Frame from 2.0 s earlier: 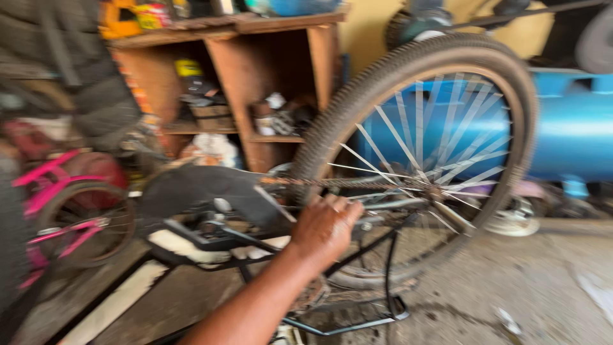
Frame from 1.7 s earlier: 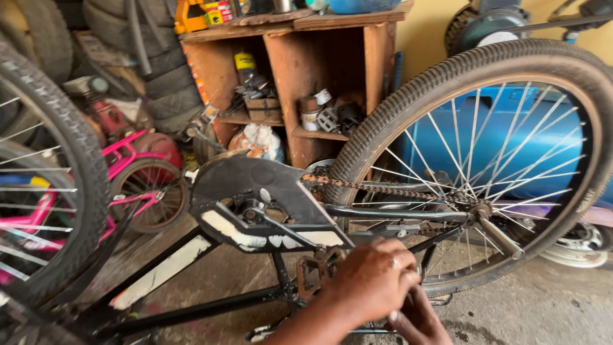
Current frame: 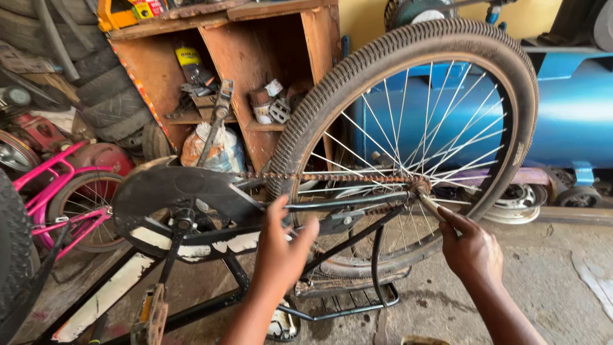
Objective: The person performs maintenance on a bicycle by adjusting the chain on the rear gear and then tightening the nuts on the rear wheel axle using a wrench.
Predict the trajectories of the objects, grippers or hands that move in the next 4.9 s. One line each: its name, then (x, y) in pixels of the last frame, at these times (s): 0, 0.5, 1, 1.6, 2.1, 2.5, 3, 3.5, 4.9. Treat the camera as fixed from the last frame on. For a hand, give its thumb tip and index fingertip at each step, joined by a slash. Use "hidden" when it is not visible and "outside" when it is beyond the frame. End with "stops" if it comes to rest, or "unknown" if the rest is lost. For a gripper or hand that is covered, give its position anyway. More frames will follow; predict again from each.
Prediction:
silver open-end wrench: hidden hidden hidden hidden outside (415, 281) (406, 240) (392, 237) (395, 224)
left hand: (313, 222)/(285, 201) (332, 219)/(325, 176) (351, 210)/(320, 177) (355, 206)/(325, 180) (358, 206)/(327, 195) (352, 214)/(332, 195) (356, 228)/(336, 196) (336, 216)/(307, 204) (336, 217)/(313, 194)
right hand: (442, 221)/(441, 207) outside/(396, 314) outside/(443, 328) outside outside (410, 295)/(406, 298) (404, 244)/(399, 242) (393, 234)/(384, 232) (384, 251)/(400, 248)

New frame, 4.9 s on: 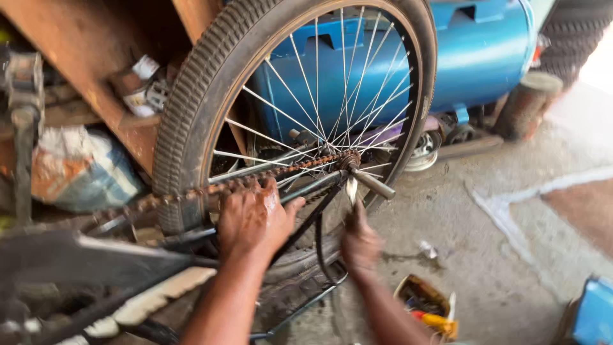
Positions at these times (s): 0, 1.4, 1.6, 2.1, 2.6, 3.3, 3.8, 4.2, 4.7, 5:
silver open-end wrench: (352, 195) (364, 174) (364, 169) (364, 161) (369, 163) (368, 169) (371, 167) (365, 166) (371, 157) (369, 159)
left hand: (302, 206)/(265, 187) (289, 215)/(253, 196) (289, 214)/(256, 194) (298, 201)/(270, 185) (298, 197)/(269, 193) (293, 201)/(262, 195) (294, 199)/(262, 194) (293, 199)/(262, 189) (295, 204)/(264, 185) (363, 173)/(353, 155)
right hand: (350, 225)/(361, 217) (366, 172)/(364, 172) (363, 175)/(364, 179) (366, 160)/(381, 169) (374, 159)/(387, 167) (397, 124)/(398, 142) (417, 126)/(404, 142) (408, 129)/(396, 142) (393, 126)/(385, 134) (393, 130)/(378, 136)

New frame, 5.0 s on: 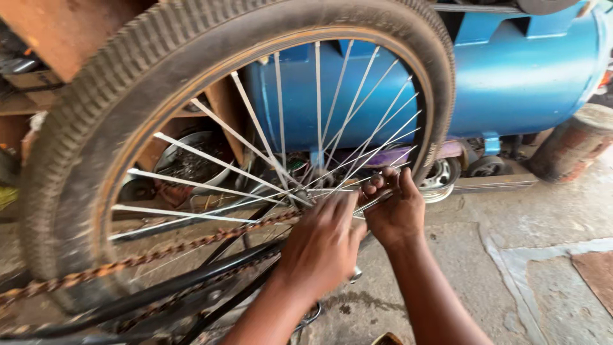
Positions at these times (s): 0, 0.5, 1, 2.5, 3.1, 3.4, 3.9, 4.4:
silver open-end wrench: (374, 201) (377, 205) (380, 197) (366, 173) (357, 198) (351, 202) (297, 204) (361, 197)
left hand: (359, 226)/(351, 200) (363, 209)/(361, 181) (367, 204)/(360, 193) (231, 257)/(204, 218) (229, 261)/(191, 237) (225, 266)/(189, 234) (227, 264)/(194, 226) (232, 258)/(201, 225)
right hand: (410, 168)/(388, 175) (439, 197)/(429, 201) (439, 189)/(432, 198) (393, 137)/(393, 140) (376, 179)/(370, 186) (376, 157)/(367, 169) (277, 182)/(284, 182) (380, 187)/(370, 199)

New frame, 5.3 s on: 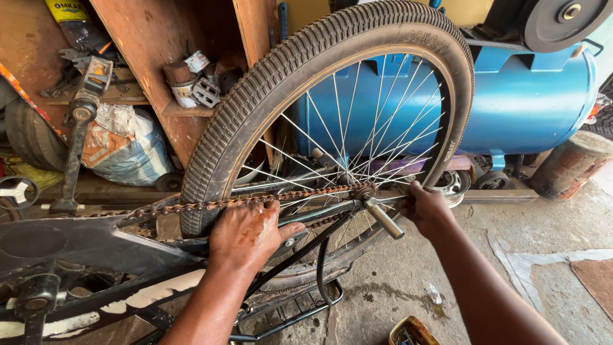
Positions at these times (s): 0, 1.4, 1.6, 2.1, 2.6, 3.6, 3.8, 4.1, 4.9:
silver open-end wrench: (390, 199) (340, 175) (346, 162) (385, 165) (391, 195) (371, 229) (372, 225) (403, 191) (369, 183)
left hand: (298, 228)/(269, 198) (301, 229)/(271, 202) (300, 230)/(268, 211) (301, 229)/(270, 202) (302, 227)/(270, 205) (299, 228)/(271, 203) (301, 230)/(269, 210) (302, 228)/(275, 202) (313, 223)/(281, 200)
right hand: (412, 185)/(403, 195) (363, 153)/(362, 150) (368, 134)/(367, 133) (405, 140)/(403, 139) (409, 180)/(407, 180) (378, 239)/(367, 245) (377, 238)/(369, 239) (422, 196)/(420, 191) (393, 177)/(387, 174)

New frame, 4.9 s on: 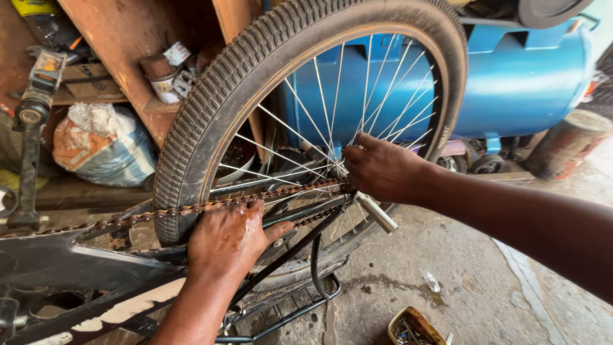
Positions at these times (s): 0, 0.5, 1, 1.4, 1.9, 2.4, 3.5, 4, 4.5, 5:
silver open-end wrench: (349, 180) (376, 174) (356, 194) (355, 194) (354, 184) (353, 190) (267, 281) (364, 202) (362, 206) (408, 175)
left hand: (288, 227)/(255, 204) (284, 224)/(250, 196) (261, 253)/(227, 234) (252, 259)/(216, 240) (255, 264)/(223, 229) (257, 252)/(223, 234) (260, 251)/(222, 234) (257, 257)/(227, 228) (259, 254)/(223, 236) (277, 241)/(236, 205)
right hand: (373, 172)/(367, 169) (376, 180)/(384, 168) (330, 138)/(363, 156) (355, 158)/(373, 173) (354, 152)/(363, 164) (348, 189)/(357, 189) (276, 297)/(266, 296) (379, 196)/(377, 197) (373, 206)/(372, 204) (409, 191)/(415, 187)

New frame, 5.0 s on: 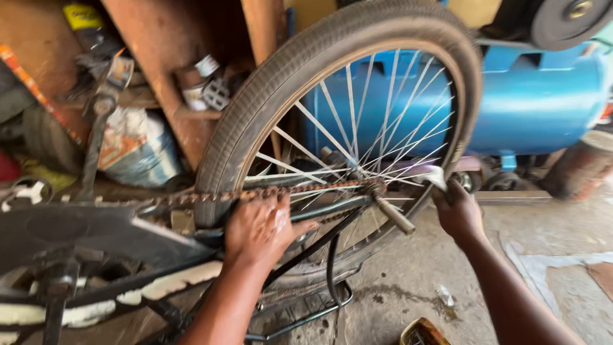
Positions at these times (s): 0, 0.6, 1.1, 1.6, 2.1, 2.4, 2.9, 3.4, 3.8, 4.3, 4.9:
silver open-end wrench: (434, 179) (432, 343) (464, 222) (248, 25) (214, 67) (201, 50) (228, 32) (252, 8) outside (238, 18) (242, 25)
bicycle pedal and crank: (55, 311) (55, 311) (55, 311) (55, 311) (55, 311) (72, 310) outside (111, 296) (112, 298) (117, 292) (125, 291)
left hand: (316, 223)/(278, 188) (310, 225)/(277, 189) (313, 230)/(274, 196) (322, 221)/(285, 188) (122, 199)/(36, 146) (89, 322)/outside outside (135, 340)/(98, 330) (136, 341)/(94, 331) (151, 312)/(101, 311) (113, 290)/(107, 310)
right hand: (435, 194)/(440, 190) outside/(443, 318) (455, 233)/(455, 237) (252, 36)/(261, 30) (229, 81)/(233, 65) (218, 72)/(235, 65) (239, 51)/(257, 47) (258, 27)/(269, 26) (268, 13)/(278, 23) (248, 36)/(268, 40) (246, 39)/(260, 42)

